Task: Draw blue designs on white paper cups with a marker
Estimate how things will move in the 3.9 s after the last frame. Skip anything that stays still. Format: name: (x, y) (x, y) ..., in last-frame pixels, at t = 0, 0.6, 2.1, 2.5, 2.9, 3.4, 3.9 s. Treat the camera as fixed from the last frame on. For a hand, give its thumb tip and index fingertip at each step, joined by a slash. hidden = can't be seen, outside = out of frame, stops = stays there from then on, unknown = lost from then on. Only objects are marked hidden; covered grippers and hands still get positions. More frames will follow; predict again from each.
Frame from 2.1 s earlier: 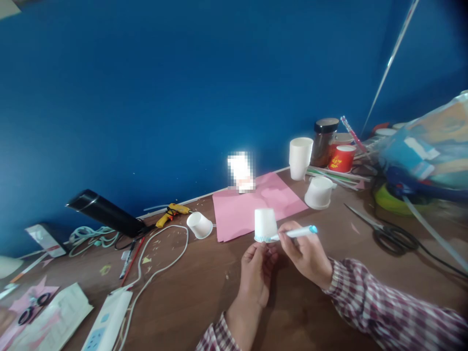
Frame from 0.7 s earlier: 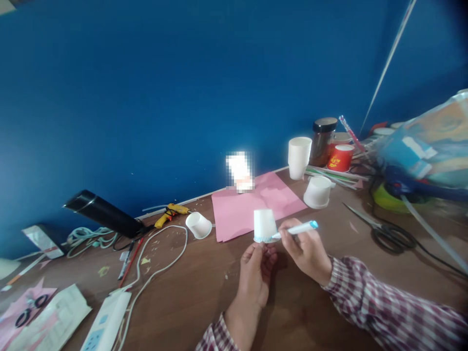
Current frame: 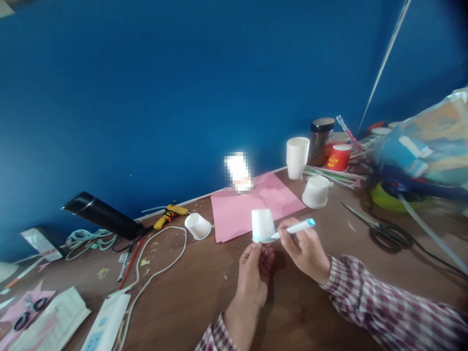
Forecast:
white marker with blue end: (294, 229) (294, 227) (296, 225) (296, 224) (303, 220) (297, 216) (295, 220)
left hand: (263, 242)/(262, 247) (262, 242)/(260, 246) (258, 244)/(259, 246) (256, 243)/(258, 245) (260, 240)/(263, 245) (269, 249)/(274, 252) (244, 234)/(250, 234)
right hand: (281, 229)/(280, 234) (281, 228)/(281, 233) (283, 226)/(283, 233) (284, 225)/(284, 231) (290, 214)/(287, 205) (284, 214)/(284, 202) (279, 225)/(283, 205)

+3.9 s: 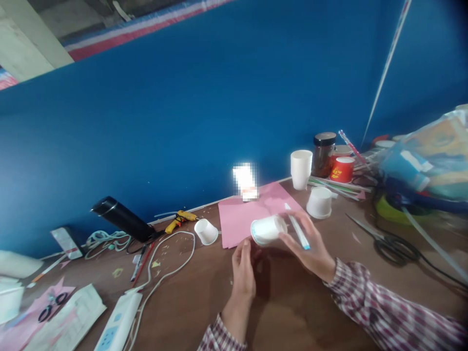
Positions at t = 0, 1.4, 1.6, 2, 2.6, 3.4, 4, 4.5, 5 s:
white marker with blue end: (298, 228) (286, 236) (280, 242) (276, 250) (281, 243) (280, 245) (281, 246) (294, 235) (314, 220)
white paper cup with blue band: (268, 230) (267, 232) (265, 238) (260, 248) (193, 220) (205, 232) (205, 238) stops
left hand: (249, 240)/(255, 241) (258, 245)/(252, 230) (261, 245)/(253, 235) (265, 250)/(254, 236) (191, 215)/(180, 211) (204, 225)/(193, 219) (199, 235)/(195, 221) (252, 229)/(251, 219) (295, 212)/(297, 209)
right hand: (282, 232)/(286, 214) (270, 247)/(276, 222) (268, 255)/(270, 228) (267, 265)/(265, 234) (271, 250)/(268, 228) (270, 251)/(267, 231) (271, 249)/(267, 232) (285, 229)/(279, 223) (306, 209)/(307, 198)

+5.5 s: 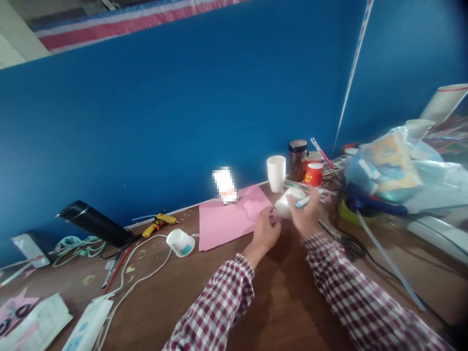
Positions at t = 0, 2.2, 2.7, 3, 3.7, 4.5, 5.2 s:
white marker with blue end: (304, 201) (258, 241) (261, 242) (263, 243) (261, 250) (258, 255) (257, 255)
white paper cup: (285, 206) (244, 244) (232, 242) (229, 246) (227, 247) (230, 249) (231, 247)
white paper cup: (294, 199) (290, 217) stops
left hand: (280, 219)/(276, 209) (249, 254)/(236, 236) (227, 242)/(230, 235) (218, 240)/(232, 236) (217, 238)/(230, 235) (217, 236)/(232, 237) (220, 238)/(230, 239)
right hand: (289, 196)/(306, 184) (243, 249)/(246, 227) (253, 238)/(249, 224) (254, 240)/(248, 230) (247, 250)/(247, 248) (245, 253)/(245, 252) (243, 254)/(243, 254)

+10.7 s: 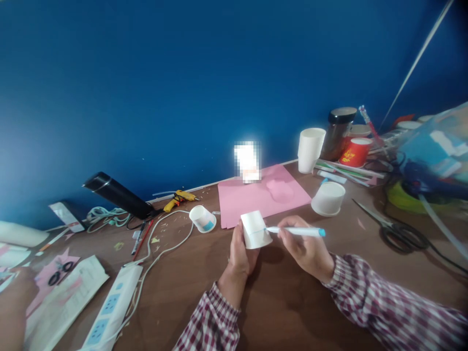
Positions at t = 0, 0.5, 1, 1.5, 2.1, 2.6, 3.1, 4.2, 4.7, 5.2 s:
white marker with blue end: (296, 231) (293, 232) (305, 226) (298, 238) (295, 239) (293, 237) (293, 234) stops
right hand: (282, 229)/(280, 232) (279, 234)/(280, 240) (290, 224)/(288, 228) (281, 234)/(277, 235) (279, 236)/(275, 236) (278, 235)/(274, 237) stops

